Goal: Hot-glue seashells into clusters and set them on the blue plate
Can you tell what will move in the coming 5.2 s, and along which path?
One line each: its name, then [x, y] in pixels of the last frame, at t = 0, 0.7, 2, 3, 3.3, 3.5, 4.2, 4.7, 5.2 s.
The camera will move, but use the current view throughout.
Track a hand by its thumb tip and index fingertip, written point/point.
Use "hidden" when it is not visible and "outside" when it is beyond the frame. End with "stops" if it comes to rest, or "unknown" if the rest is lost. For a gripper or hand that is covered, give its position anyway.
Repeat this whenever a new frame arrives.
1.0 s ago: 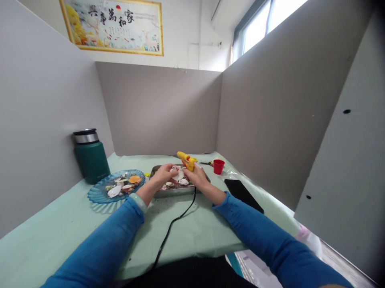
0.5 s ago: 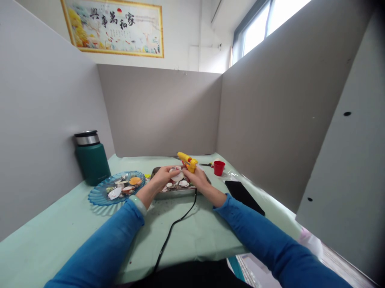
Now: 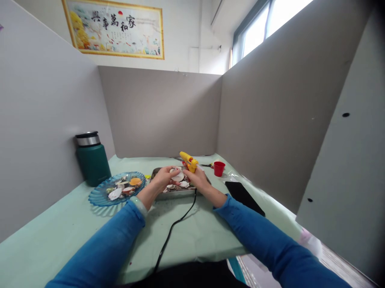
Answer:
yellow hot glue gun: [189, 161] [190, 162] [190, 161] [188, 161] [190, 162] [187, 164] [183, 167] stops
white seashell cluster: [177, 175] [179, 178] [179, 177] [177, 177] [177, 176] [175, 175] [171, 173] stops
left hand: [183, 170]/[181, 170] [182, 171]/[181, 173] [183, 171]/[182, 173] [181, 172]/[180, 173] [180, 171]/[179, 171] [177, 169]/[176, 170] [172, 166]/[171, 170] stops
right hand: [184, 170]/[183, 168] [183, 171]/[184, 169] [183, 170]/[184, 168] [182, 171]/[183, 168] [182, 168]/[184, 170] [179, 170]/[183, 174] [176, 176]/[182, 178] stops

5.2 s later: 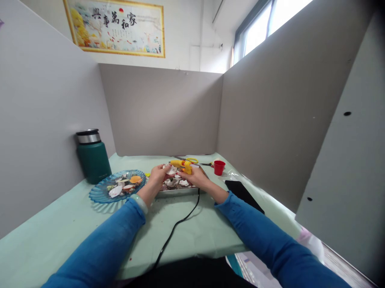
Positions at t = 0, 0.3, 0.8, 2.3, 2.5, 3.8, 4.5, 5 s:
right hand: [177, 173]/[182, 175] [177, 173]/[182, 175] [177, 173]/[182, 175] [182, 173]/[185, 175] [182, 173]/[186, 174] [183, 172]/[189, 174] [182, 171]/[185, 173] [182, 171]/[186, 173]

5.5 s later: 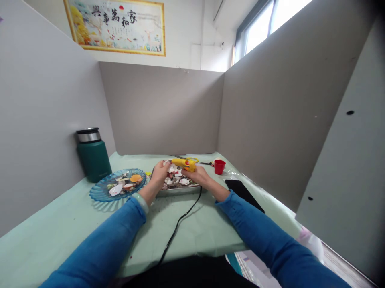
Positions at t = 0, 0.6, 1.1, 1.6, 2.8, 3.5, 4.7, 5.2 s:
yellow hot glue gun: [186, 164] [187, 158] [192, 155] [193, 155] [193, 155] [192, 155] [187, 164] [186, 165]
white seashell cluster: [172, 167] [180, 169] [181, 168] [181, 170] [180, 170] [180, 171] [171, 168] [170, 167]
left hand: [171, 162]/[171, 163] [181, 164]/[180, 167] [185, 165]/[183, 165] [183, 166]/[183, 165] [183, 163]/[181, 165] [183, 163]/[180, 167] [173, 164]/[171, 163] [173, 164]/[171, 163]
right hand: [182, 172]/[185, 173] [183, 165]/[184, 162] [186, 162]/[188, 161] [185, 166]/[188, 162] [185, 166]/[188, 164] [184, 167]/[187, 165] [183, 173]/[183, 173] [183, 173]/[182, 173]

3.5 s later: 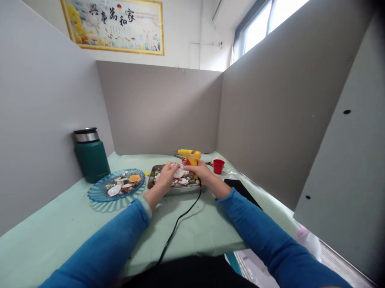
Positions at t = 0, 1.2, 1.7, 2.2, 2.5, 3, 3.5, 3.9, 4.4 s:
yellow hot glue gun: [191, 154] [186, 163] stops
white seashell cluster: [179, 170] [170, 167] stops
left hand: [181, 163]/[178, 167] [172, 164]/[170, 163] stops
right hand: [183, 167]/[186, 165] [181, 173]/[182, 173] stops

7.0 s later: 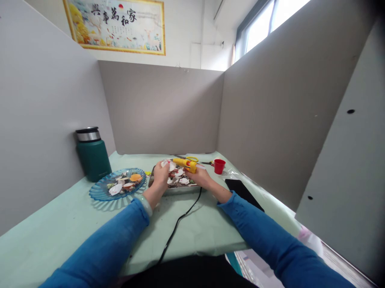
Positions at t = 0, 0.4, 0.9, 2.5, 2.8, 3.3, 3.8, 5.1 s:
white seashell cluster: [169, 166] [168, 166] [168, 166] [170, 166] [171, 166] [172, 166] [177, 168] [181, 171]
left hand: [170, 165]/[170, 161] [167, 163]/[168, 160] [166, 163]/[167, 160] [171, 161]/[171, 162] [173, 162]/[173, 162] [172, 163]/[172, 163] [179, 164]/[178, 164] unknown

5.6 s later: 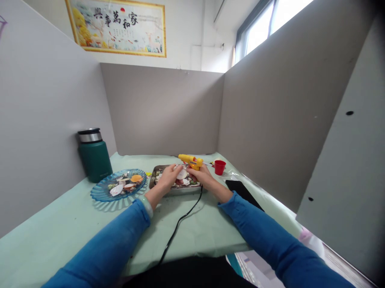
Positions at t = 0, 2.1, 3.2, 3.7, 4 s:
white seashell cluster: [181, 172] [127, 177] [122, 182] stops
small pale seashell: hidden hidden hidden [176, 177] [182, 171]
left hand: [185, 165]/[183, 170] [130, 174]/[127, 176] [172, 180]/[177, 181] [175, 180]/[178, 181] [181, 177]/[184, 180]

